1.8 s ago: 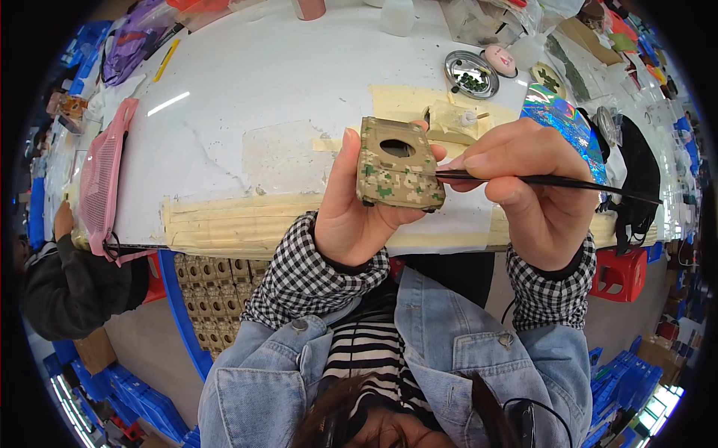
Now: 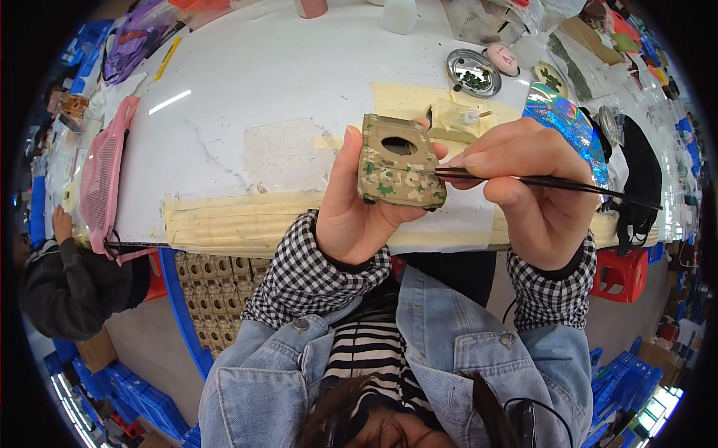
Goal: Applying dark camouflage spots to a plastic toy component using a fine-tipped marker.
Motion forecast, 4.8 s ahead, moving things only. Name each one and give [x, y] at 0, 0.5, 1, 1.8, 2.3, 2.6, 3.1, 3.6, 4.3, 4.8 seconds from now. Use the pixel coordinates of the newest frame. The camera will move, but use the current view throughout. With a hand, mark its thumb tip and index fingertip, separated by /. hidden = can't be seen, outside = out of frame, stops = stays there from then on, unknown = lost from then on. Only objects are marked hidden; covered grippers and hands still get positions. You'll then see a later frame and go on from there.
black tweezers: hidden hidden [549, 172] [545, 171] [545, 172] [575, 160] [530, 140] [520, 140] [527, 157] [545, 145]
small needle applicator with wooden handle: [484, 114] [484, 114] [484, 114] [484, 114] [484, 114] [484, 114] [484, 114] [482, 111] [478, 143] [498, 126]

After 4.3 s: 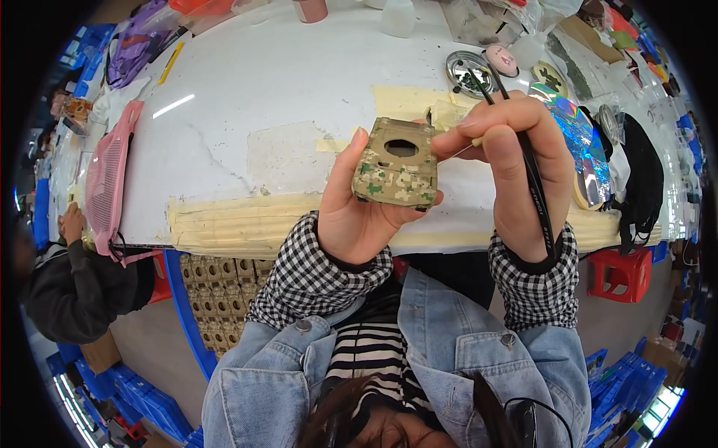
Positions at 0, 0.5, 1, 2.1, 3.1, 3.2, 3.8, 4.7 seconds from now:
camouflage toy tank hull: [397, 162] [398, 163] [397, 164] [347, 161] [348, 166] [347, 166] [397, 174] [373, 166]
black tweezers: [523, 157] [541, 145] [556, 135] [505, 175] [503, 174] [503, 174] [533, 164] [500, 194]
small needle applicator with wooden handle: [471, 144] [492, 126] [507, 114] [482, 115] stops
left hand: [344, 132]/[418, 125] [343, 133]/[415, 128] [345, 131]/[420, 122] [283, 149]/[368, 106] [278, 149]/[360, 109] [279, 149]/[360, 108] [338, 144]/[404, 117] [304, 138]/[373, 107]

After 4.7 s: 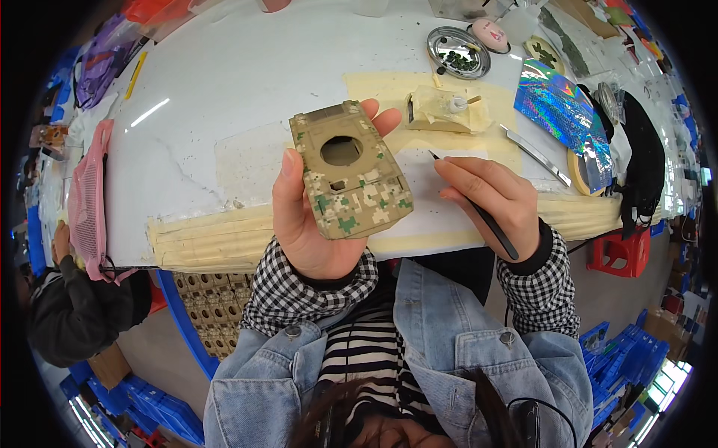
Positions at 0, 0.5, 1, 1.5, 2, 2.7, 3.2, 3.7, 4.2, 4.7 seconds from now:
camouflage toy tank hull: [349, 169] [349, 169] [350, 169] [350, 169] [349, 168] [389, 213] [384, 209] [391, 215] [400, 227] [408, 244]
black tweezers: [496, 190] [478, 206] [475, 206] [477, 208] [479, 209] [525, 143] [512, 218] [504, 223] [563, 187] [547, 148]
left hand: [266, 148]/[344, 99] [266, 148]/[344, 100] [265, 148]/[344, 100] [266, 146]/[343, 101] [265, 145]/[341, 102] [319, 183]/[424, 131] [304, 179]/[413, 121] [327, 198]/[420, 132] [357, 220]/[431, 135] [374, 258]/[431, 157]

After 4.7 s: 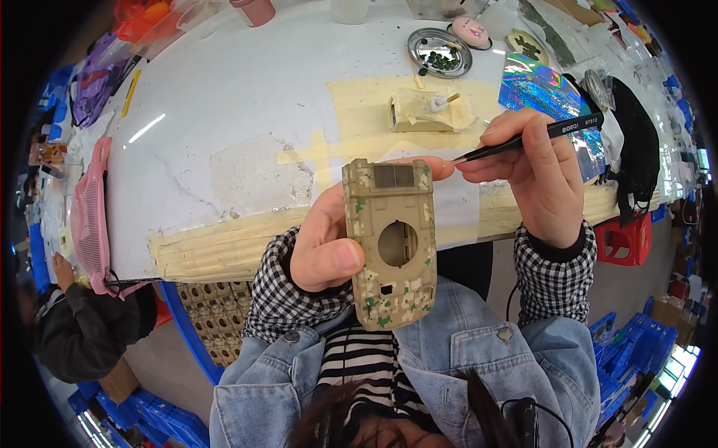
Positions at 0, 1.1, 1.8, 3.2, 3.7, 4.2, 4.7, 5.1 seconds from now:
camouflage toy tank hull: [392, 243] [393, 247] [369, 197] [378, 181] stops
black tweezers: [527, 139] [521, 139] [554, 174] [532, 178] [513, 160] [510, 162] stops
left hand: [351, 256]/[414, 157] [356, 263]/[421, 160] [308, 164]/[383, 121] [324, 137]/[404, 133] [328, 144]/[404, 149] [326, 143]/[397, 148] stops
right hand: [539, 118]/[488, 138] [530, 118]/[481, 146] [552, 177]/[502, 150] [514, 208]/[454, 190] [484, 177]/[436, 179] [477, 186]/[436, 185] [473, 193]/[436, 183] [477, 192]/[435, 182]

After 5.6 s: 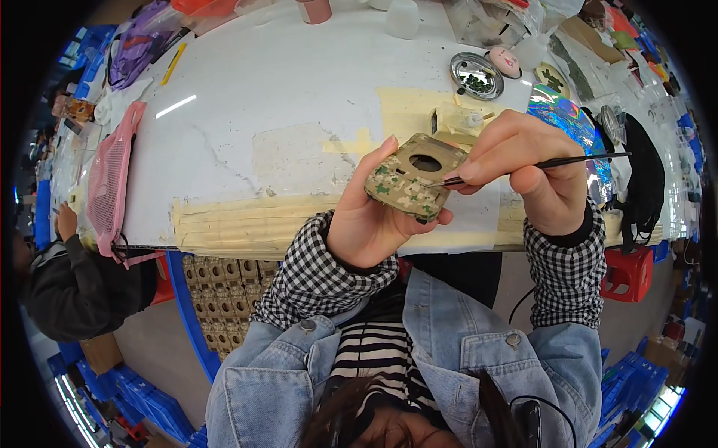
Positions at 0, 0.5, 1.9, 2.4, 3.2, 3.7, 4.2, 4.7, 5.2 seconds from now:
black tweezers: hidden hidden [533, 166] [527, 155] stops

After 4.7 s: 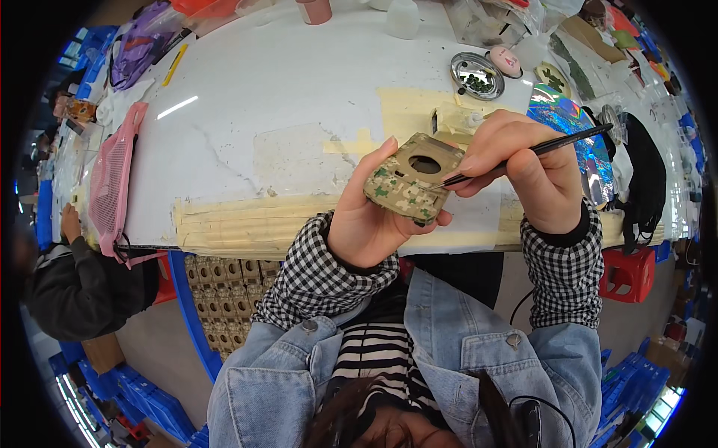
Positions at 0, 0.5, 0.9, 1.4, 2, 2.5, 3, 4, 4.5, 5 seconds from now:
camouflage toy tank hull: [416, 177] [416, 176] [415, 176] [399, 185] [383, 203] [404, 182] [407, 173] stops
black tweezers: [525, 155] [524, 154] [524, 155] [522, 227] [539, 229] [558, 231] [528, 165] [524, 170] [524, 167] [523, 199]
left hand: [377, 140]/[442, 150] [376, 140]/[441, 150] [376, 140]/[442, 150] [367, 139]/[445, 136] [345, 138]/[439, 140] [370, 136]/[440, 133] [375, 136]/[438, 137] [374, 137]/[439, 137] [373, 137]/[439, 142] [374, 139]/[432, 135]
right hand: [518, 154]/[469, 164] [519, 153]/[469, 162] [518, 155]/[469, 163] [487, 250]/[498, 188] unknown

